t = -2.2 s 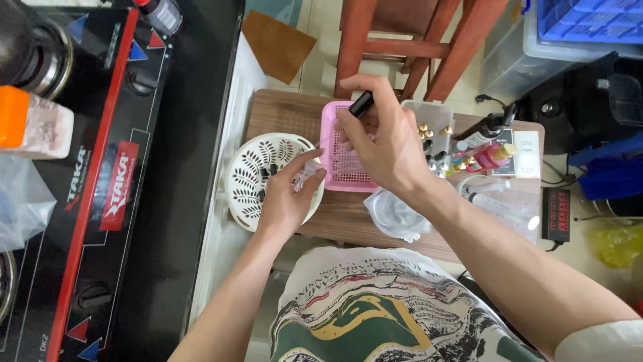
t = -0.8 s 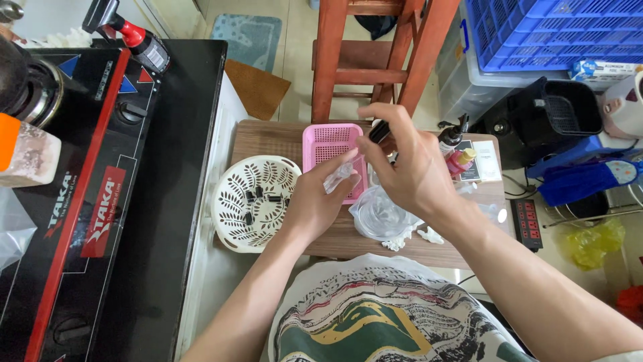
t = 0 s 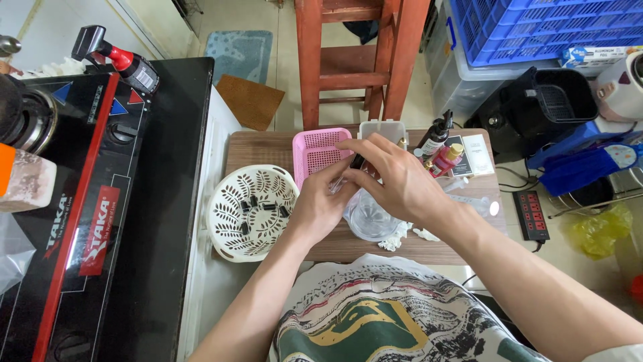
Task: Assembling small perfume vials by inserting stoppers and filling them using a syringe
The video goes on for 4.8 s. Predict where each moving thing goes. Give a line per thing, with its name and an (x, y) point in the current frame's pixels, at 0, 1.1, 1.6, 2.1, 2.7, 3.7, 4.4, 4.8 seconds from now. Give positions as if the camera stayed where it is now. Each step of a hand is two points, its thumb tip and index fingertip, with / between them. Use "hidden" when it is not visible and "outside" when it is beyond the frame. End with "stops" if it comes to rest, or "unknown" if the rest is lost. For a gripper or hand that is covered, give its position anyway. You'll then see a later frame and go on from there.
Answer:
clear glass perfume vial: (337, 184) (335, 184) (331, 182) (325, 183) (319, 184) (314, 183) (314, 179) (319, 175)
black cylindrical vial cap: (358, 162) hidden (356, 167) (350, 168) (355, 165) (340, 165) (340, 160) (347, 155)
left hand: (360, 178)/(366, 154) (362, 184)/(361, 165) (356, 182)/(354, 164) (350, 184)/(350, 168) (348, 183)/(347, 167) (334, 174)/(333, 155) (340, 174)/(332, 158) (344, 177)/(339, 159)
right hand: (344, 171)/(339, 144) (358, 167)/(360, 162) (355, 170)/(343, 147) (345, 173)/(344, 157) (344, 168)/(359, 167) (336, 168)/(331, 162) (338, 158)/(344, 156) (342, 151)/(347, 149)

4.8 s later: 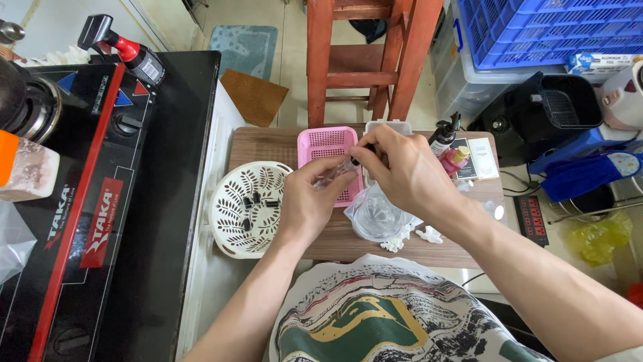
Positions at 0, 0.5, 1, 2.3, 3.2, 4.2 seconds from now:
clear glass perfume vial: (331, 175) (338, 178) (345, 181) (335, 190) stops
black cylindrical vial cap: (361, 155) (372, 158) (381, 159) (365, 169) stops
left hand: (356, 177)/(352, 159) (362, 180)/(352, 164) (368, 180)/(361, 168) (357, 189)/(364, 177) (358, 194)/(359, 176) (358, 194)/(358, 178)
right hand: (357, 151)/(361, 149) (359, 163)/(366, 161) (364, 158)/(371, 165) (351, 178)/(357, 172) (352, 179)/(362, 175) (356, 182)/(358, 172)

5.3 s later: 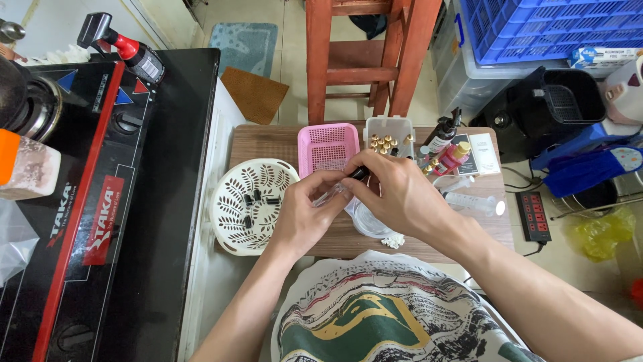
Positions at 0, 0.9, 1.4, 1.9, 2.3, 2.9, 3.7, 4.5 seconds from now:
clear glass perfume vial: (329, 194) (328, 194) (332, 190) (336, 190) (337, 187) (336, 186) (329, 176) (330, 188)
black spray pump head: hidden hidden hidden hidden hidden (353, 177) (352, 160) (356, 179)
left hand: (349, 193)/(351, 176) (352, 196)/(352, 183) (352, 189)/(350, 182) (357, 183)/(357, 181) (359, 184)/(361, 180) (363, 183)/(365, 174) (351, 176)/(357, 148) (355, 191)/(362, 176)
right hand: (348, 182)/(347, 171) (346, 181)/(350, 174) (351, 177)/(362, 178) (349, 167)/(362, 182) (353, 169)/(366, 182) (359, 173)/(358, 172) (351, 170)/(351, 150) (354, 183)/(358, 182)

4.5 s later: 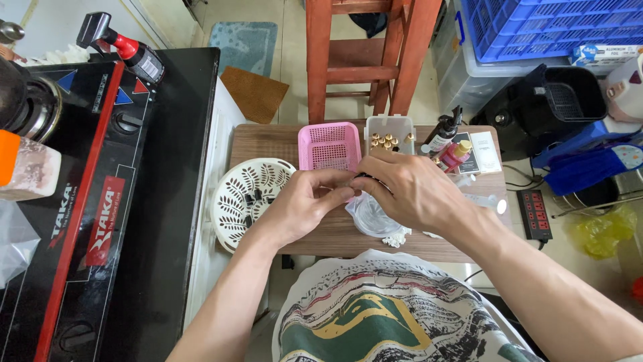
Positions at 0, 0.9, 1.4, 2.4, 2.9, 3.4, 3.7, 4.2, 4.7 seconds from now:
clear glass perfume vial: (332, 188) (330, 166) (332, 165) (343, 168) (337, 173) (334, 174) (335, 173) (316, 162) (332, 168)
black spray pump head: (358, 178) (347, 150) (347, 149) (354, 152) (347, 156) (345, 160) (345, 159) (318, 139) (335, 149)
black cylindrical vial cap: hidden (469, 164) (469, 235) (454, 222) hidden hidden hidden hidden (456, 224)
small translucent measuring cup: hidden (421, 193) (421, 193) (421, 193) (421, 193) (421, 193) (426, 194) (436, 187) (418, 127)
left hand: (357, 190)/(364, 176) (340, 168)/(342, 154) (344, 166)/(341, 152) (353, 169)/(349, 154) (345, 173)/(341, 159) (343, 177)/(340, 162) (344, 175)/(341, 161) (320, 156)/(321, 147) (371, 168)/(354, 136)
right hand: (356, 182)/(361, 181) (462, 168)/(466, 164) (459, 242)/(466, 236) (449, 233)/(457, 222) (421, 208)/(420, 199) (421, 214)/(422, 207) (428, 211)/(427, 207) (449, 197)/(449, 194) (443, 139)/(443, 135)

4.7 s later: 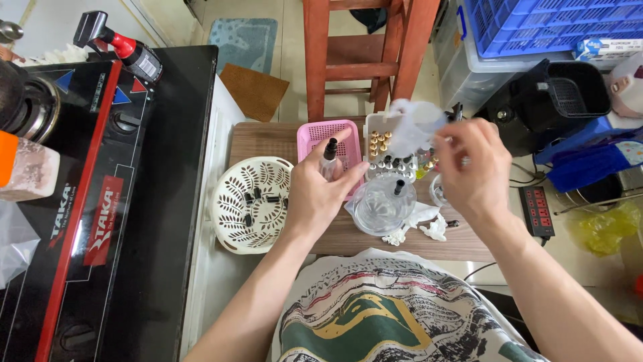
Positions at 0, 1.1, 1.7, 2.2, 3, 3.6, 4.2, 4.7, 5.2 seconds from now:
clear glass perfume vial: (328, 168) (338, 169) (339, 164) (392, 131) (426, 139) (488, 111) (472, 117) (451, 125) (430, 133)
black spray pump head: (331, 149) (345, 150) (354, 143) (393, 107) (423, 101) (500, 44) (481, 56) (451, 88) (424, 108)
small translucent measuring cup: (415, 127) (364, 154) (346, 156) (342, 159) (341, 159) (339, 161) (337, 164) (332, 151) (339, 144)
left hand: (367, 169)/(349, 135) (375, 168)/(352, 129) (362, 168)/(343, 124) (355, 175)/(331, 134) (357, 174)/(333, 131) (353, 174)/(330, 136) (352, 177)/(329, 139) (345, 164)/(326, 124) (352, 161)/(337, 116)
right hand: (440, 138)/(440, 135) (341, 164)/(351, 145) (342, 154)/(351, 138) (404, 117)/(384, 96) (437, 106)/(415, 90) (521, 53)/(472, 30) (492, 67)/(452, 45) (454, 93)/(449, 60) (420, 123)/(420, 90)

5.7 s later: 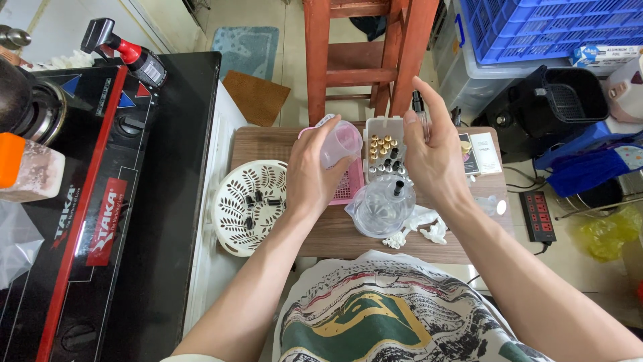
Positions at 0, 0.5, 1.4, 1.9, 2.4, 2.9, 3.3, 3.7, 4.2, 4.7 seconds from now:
clear glass perfume vial: (423, 126) (420, 131) (443, 113) (431, 124) (451, 111) (414, 130) (457, 114) (440, 114) (421, 125) (425, 127)
black spray pump head: (417, 102) (412, 110) (440, 89) (424, 106) (450, 88) (404, 112) (457, 90) (439, 90) (411, 104) (418, 106)
right hand: (411, 116)/(412, 83) (410, 123)/(406, 96) (433, 97)/(439, 73) (423, 117)/(421, 93) (443, 97)/(451, 70) (404, 121)/(397, 99) (449, 102)/(460, 76) (432, 99)/(440, 73) (406, 115)/(402, 92) (414, 117)/(414, 91)

